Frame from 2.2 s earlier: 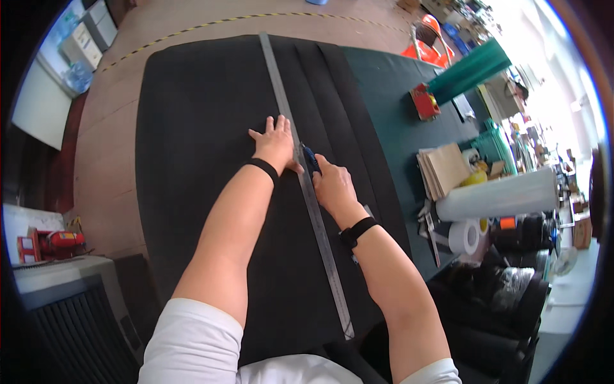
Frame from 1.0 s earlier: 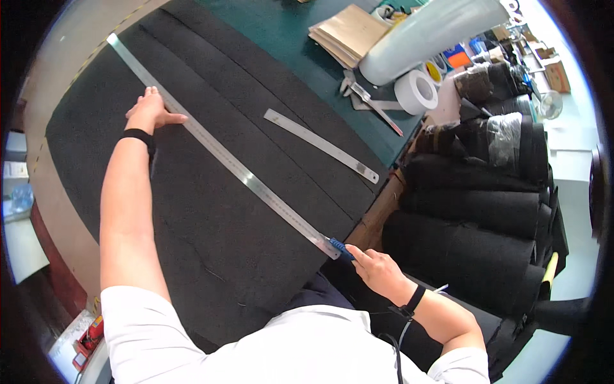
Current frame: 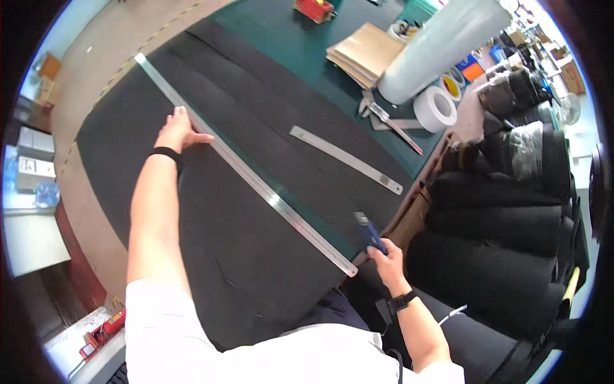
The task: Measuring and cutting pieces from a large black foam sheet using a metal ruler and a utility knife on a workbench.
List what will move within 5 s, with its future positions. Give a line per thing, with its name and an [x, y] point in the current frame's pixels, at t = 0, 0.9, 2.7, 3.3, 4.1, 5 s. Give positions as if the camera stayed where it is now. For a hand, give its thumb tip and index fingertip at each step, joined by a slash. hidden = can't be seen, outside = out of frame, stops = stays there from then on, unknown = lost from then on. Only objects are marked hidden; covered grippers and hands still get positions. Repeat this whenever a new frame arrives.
long steel ruler: [244, 171] [221, 155] [211, 176] [217, 190] stops
blue utility knife: [372, 234] [342, 277] [333, 285] [345, 218] [309, 185] [309, 185]
black foam strip: [280, 161] [267, 164] stops
left hand: [206, 143]/[181, 107] [201, 125]/[181, 111] [193, 152]/[170, 127] [192, 164]/[166, 133] [170, 166]/[154, 136] [183, 158]/[166, 125]
right hand: [369, 250]/[370, 250] [345, 291]/[343, 291] [335, 298]/[339, 296] [351, 234]/[356, 219] [372, 326]/[306, 326] [466, 100]/[448, 114]

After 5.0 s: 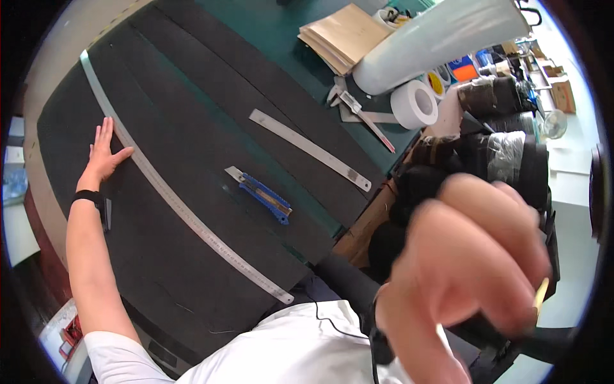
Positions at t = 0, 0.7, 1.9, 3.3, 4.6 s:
long steel ruler: [170, 197] [170, 197] [162, 195] [153, 184] [113, 142]
short steel ruler: [312, 149] [290, 141] [286, 209] [293, 210] [136, 58]
left hand: [127, 152]/[111, 117] [133, 161]/[108, 124] [137, 157]/[109, 123] [141, 160]/[112, 127] [142, 162]/[114, 131]
right hand: [450, 101]/[424, 115] [318, 162]/[324, 148] [299, 211]/[282, 205] [307, 212]/[286, 208] [147, 58]/[139, 57]

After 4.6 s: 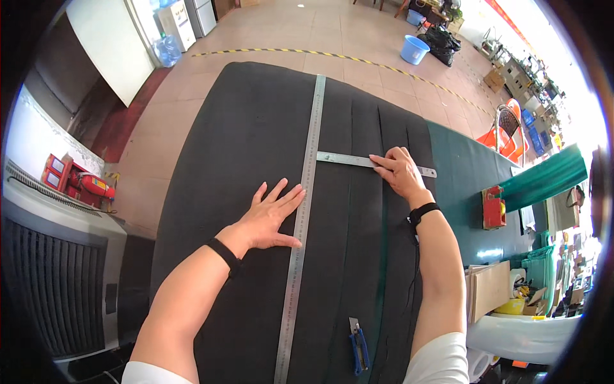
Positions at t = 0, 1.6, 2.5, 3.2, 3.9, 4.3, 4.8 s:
blue utility knife: [359, 347] [359, 347] [355, 337] hidden [360, 94] [341, 98] [336, 98]
short steel ruler: [376, 163] [376, 165] [423, 266] stops
right hand: [378, 168]/[373, 157] [375, 171]/[370, 159] [351, 349]/[365, 342] unknown

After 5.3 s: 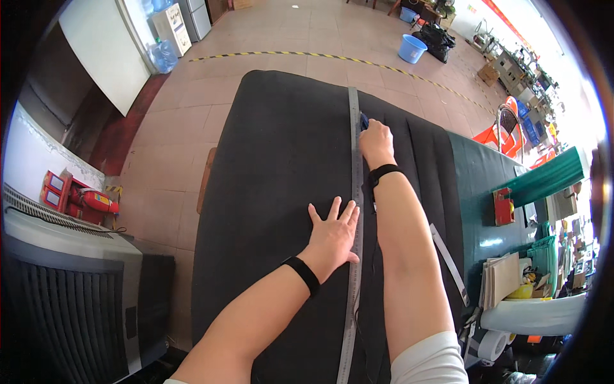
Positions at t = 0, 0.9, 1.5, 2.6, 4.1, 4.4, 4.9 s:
blue utility knife: [365, 122] [370, 230] [356, 342] outside outside outside outside
black foam strip: [401, 154] [401, 154] [401, 154] [401, 154] [401, 154] [401, 154] [409, 330]
black foam strip: hidden hidden hidden [358, 308] [358, 308] [358, 308] [371, 309]
left hand: [353, 261]/[354, 208] [353, 252]/[357, 201] [349, 247]/[355, 197] [343, 235]/[348, 187] unknown
right hand: [368, 130]/[368, 129] [371, 247]/[377, 235] [353, 361]/[367, 344] outside outside outside outside

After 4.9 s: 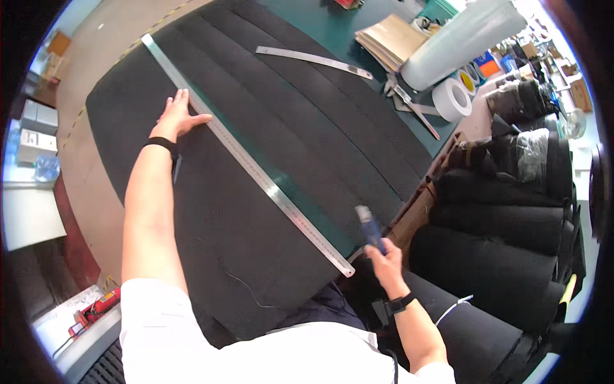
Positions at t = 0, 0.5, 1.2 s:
long steel ruler: [245, 160] [236, 145] [213, 153]
blue utility knife: [371, 231] [348, 266] [324, 274]
black foam strip: [303, 127] [263, 117] [263, 117]
black foam strip: [278, 146] [258, 131] [258, 131]
left hand: [206, 121]/[183, 91] [212, 115]/[185, 94] [192, 117]/[176, 105]
right hand: [362, 251]/[366, 252] [344, 281]/[346, 281] [327, 288]/[330, 287]

